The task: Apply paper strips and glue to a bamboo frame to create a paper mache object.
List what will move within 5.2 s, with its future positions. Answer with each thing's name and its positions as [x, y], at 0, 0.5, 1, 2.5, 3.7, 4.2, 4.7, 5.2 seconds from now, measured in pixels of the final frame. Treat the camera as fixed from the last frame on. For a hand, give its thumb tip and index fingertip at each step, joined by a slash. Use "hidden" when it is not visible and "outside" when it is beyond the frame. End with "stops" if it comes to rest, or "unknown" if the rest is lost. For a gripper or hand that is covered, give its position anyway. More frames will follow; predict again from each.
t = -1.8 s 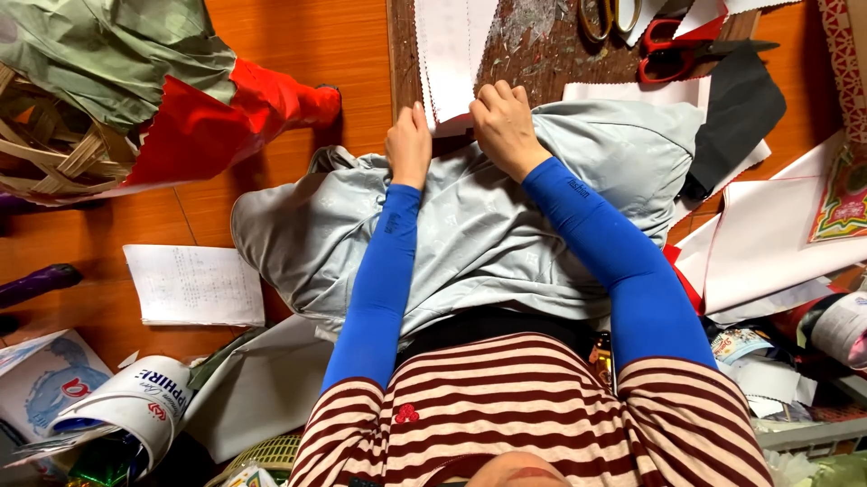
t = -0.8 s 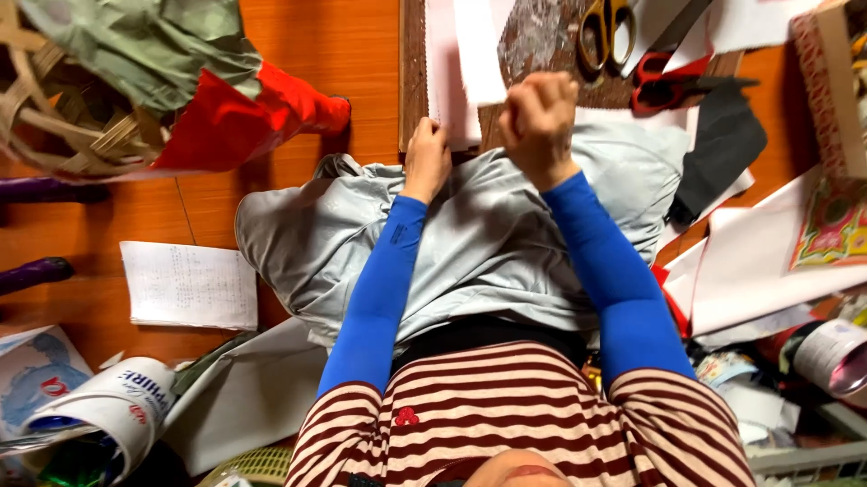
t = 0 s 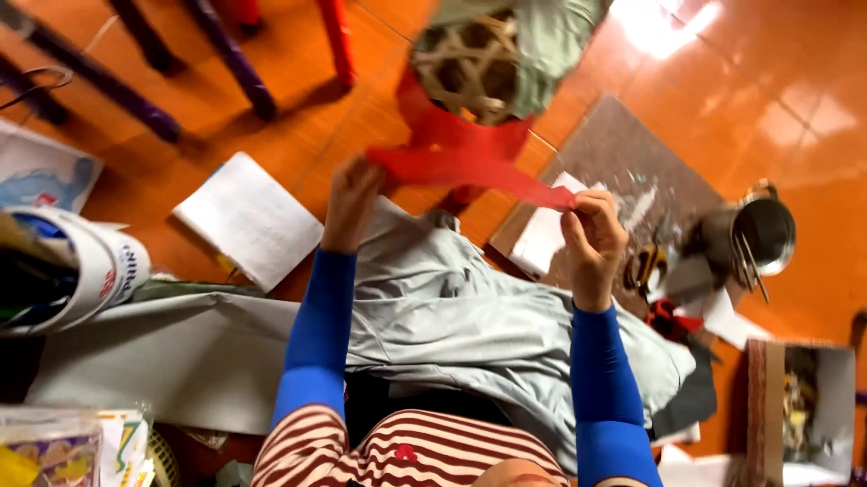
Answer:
wooden glue brush: [748, 265] [748, 265] [748, 265] [748, 265] [737, 257] [717, 263] [584, 210] [546, 231]
red and white paper strip: [471, 170] [439, 73] [440, 82] [453, 69] stops
red and white paper strip: hidden hidden hidden hidden [550, 208] [544, 207] [542, 215] [530, 222]
left hand: [382, 166]/[387, 152] [377, 22]/[392, 27] [396, 20]/[401, 21] [347, 58]/[361, 26] [523, 243]/[522, 229] [511, 241]/[515, 230] [512, 244]/[503, 225] [508, 255]/[512, 255]
right hand: [569, 213]/[569, 209] [518, 127]/[513, 138] [511, 122]/[515, 120] [541, 146]/[578, 111] [717, 282]/[731, 273] [711, 273]/[699, 265] [585, 254]/[585, 232] [550, 279]/[549, 258]

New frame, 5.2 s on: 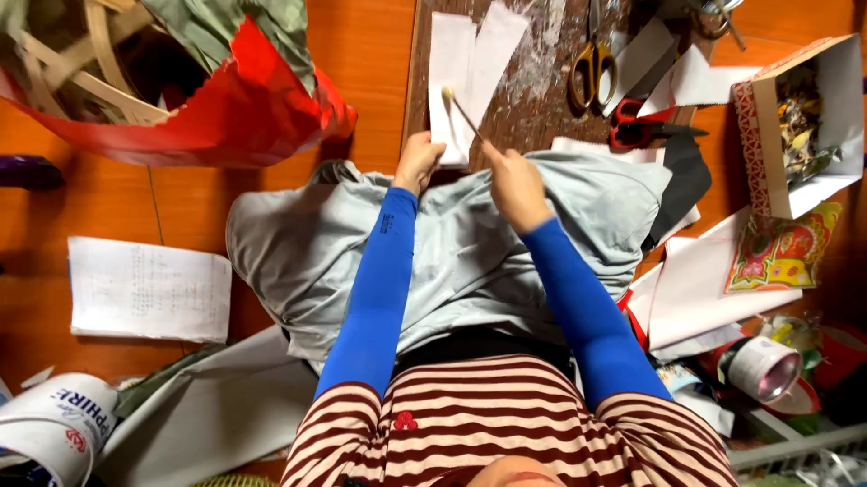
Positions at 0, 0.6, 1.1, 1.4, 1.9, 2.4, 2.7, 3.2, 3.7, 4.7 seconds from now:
wooden glue brush: [467, 119] [488, 190] [450, 59] [516, 58] [491, 87] [512, 71] [519, 74] [534, 74] [531, 73] [501, 73]
red and white paper strip: [450, 88] [451, 100] [441, 90] [444, 86] [441, 82] [448, 87] [458, 103] [472, 114] [487, 113] [461, 143]
left hand: [447, 143]/[452, 138] [434, 135]/[436, 141] [432, 136]/[445, 139] [431, 131]/[441, 131] [432, 129]/[427, 136] [416, 126]/[430, 140] [420, 128]/[421, 131] [426, 156]/[431, 139] [448, 148]/[446, 140] [446, 141]/[441, 126]
right hand: [502, 167]/[489, 143] [522, 229]/[508, 207] [473, 113]/[466, 89] [529, 119]/[527, 97] [485, 151]/[498, 133] [489, 117]/[499, 117] [494, 116]/[504, 117] [501, 116]/[513, 117] [501, 120]/[512, 120] [502, 132]/[499, 133]

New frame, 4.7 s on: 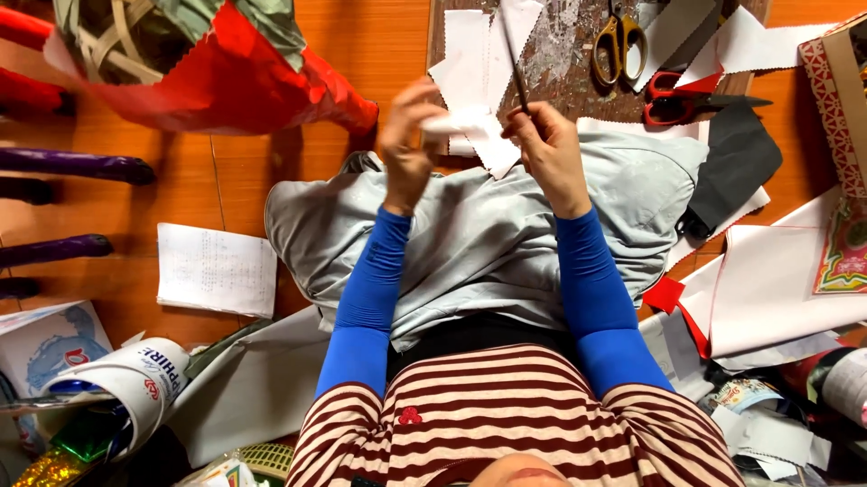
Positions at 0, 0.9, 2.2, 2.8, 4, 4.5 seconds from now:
wooden glue brush: [513, 61] hidden [495, 122] stops
red and white paper strip: [471, 131] [332, 211] outside outside outside [113, 7]
left hand: [455, 130]/[447, 115] [383, 175]/[360, 156] outside outside [39, 27]/outside [264, 138]/[269, 129]
right hand: [515, 120]/[512, 121] [395, 163]/[385, 159] outside outside [229, 20]/outside [504, 101]/[506, 85]

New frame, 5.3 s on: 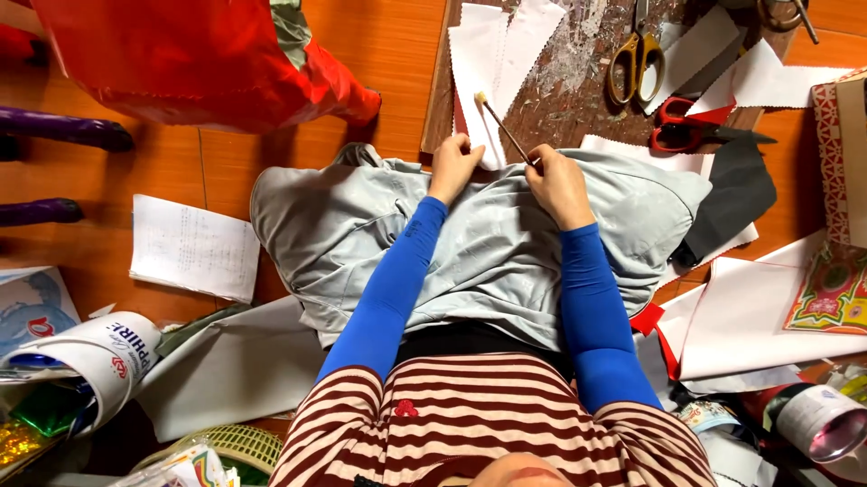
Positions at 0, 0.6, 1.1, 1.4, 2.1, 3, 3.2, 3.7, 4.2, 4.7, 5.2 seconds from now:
wooden glue brush: [505, 131] [462, 68] [503, 189] [499, 202] [501, 83] [476, 166] [509, 159] [490, 202] [446, 308] stops
red and white paper strip: [475, 84] [462, 95] [468, 109] [466, 110] [476, 101] [434, 93] [423, 106] [445, 182] [346, 219] outside outside
left hand: [483, 148]/[469, 155] [468, 145]/[469, 143] [462, 139]/[477, 139] [458, 140]/[467, 141] [466, 150]/[478, 150] [413, 91]/[426, 80] [396, 101]/[401, 99] [414, 156]/[443, 141] [316, 195]/[302, 176] outside outside
right hand: [526, 166]/[531, 159] [493, 107]/[494, 104] [537, 222]/[539, 227] [537, 238]/[537, 236] [521, 126]/[515, 113] [526, 208]/[521, 184] [532, 204]/[529, 180] [473, 193]/[466, 183] [446, 200]/[428, 196] outside outside

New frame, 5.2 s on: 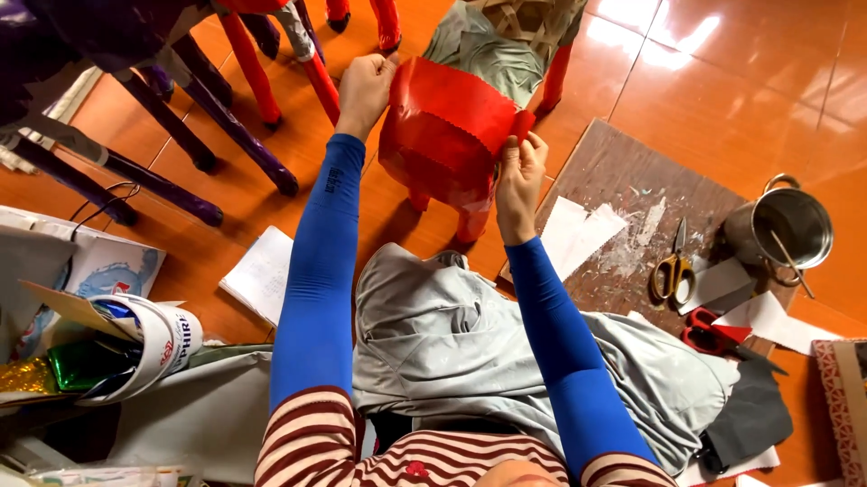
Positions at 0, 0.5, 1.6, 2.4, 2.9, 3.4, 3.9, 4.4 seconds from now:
wooden glue brush: [569, 311] [569, 311] [569, 311] [565, 303] [563, 301] [571, 245] [563, 240] [549, 296]
red and white paper strip: [461, 100] [453, 113] [451, 107] [451, 117] stops
red and white paper strip: [559, 237] [559, 237] [559, 237] [559, 237] [559, 237] [564, 239] [563, 244] [551, 253]
left hand: [394, 51]/[382, 82] [399, 84]/[411, 90] [385, 101]/[403, 83] [367, 120]/[376, 113] [527, 277]/[519, 272] [534, 294]/[519, 287] [527, 292]/[516, 281] [523, 295]/[521, 296]
right hand: [513, 138]/[499, 143] [505, 151]/[519, 134] [492, 162]/[515, 126] [533, 219]/[544, 190] [574, 331]/[582, 315] [580, 277]/[575, 266] [569, 276]/[566, 261] [561, 330]/[556, 315]

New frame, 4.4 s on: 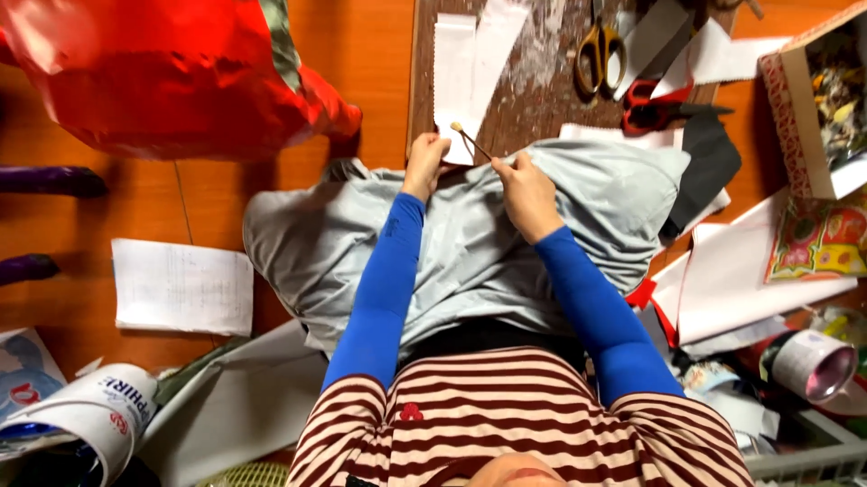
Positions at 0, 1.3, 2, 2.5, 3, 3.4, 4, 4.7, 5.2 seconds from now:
wooden glue brush: [475, 145] [482, 155] [494, 180] stops
red and white paper strip: [454, 88] [430, 119] [376, 213] outside outside outside outside outside outside
left hand: [449, 140]/[449, 141] [404, 124]/[420, 109] [352, 200]/[340, 184] outside outside outside outside outside outside
right hand: [504, 177]/[493, 162] [495, 188]/[491, 155] [447, 180]/[438, 180] outside outside outside outside outside outside

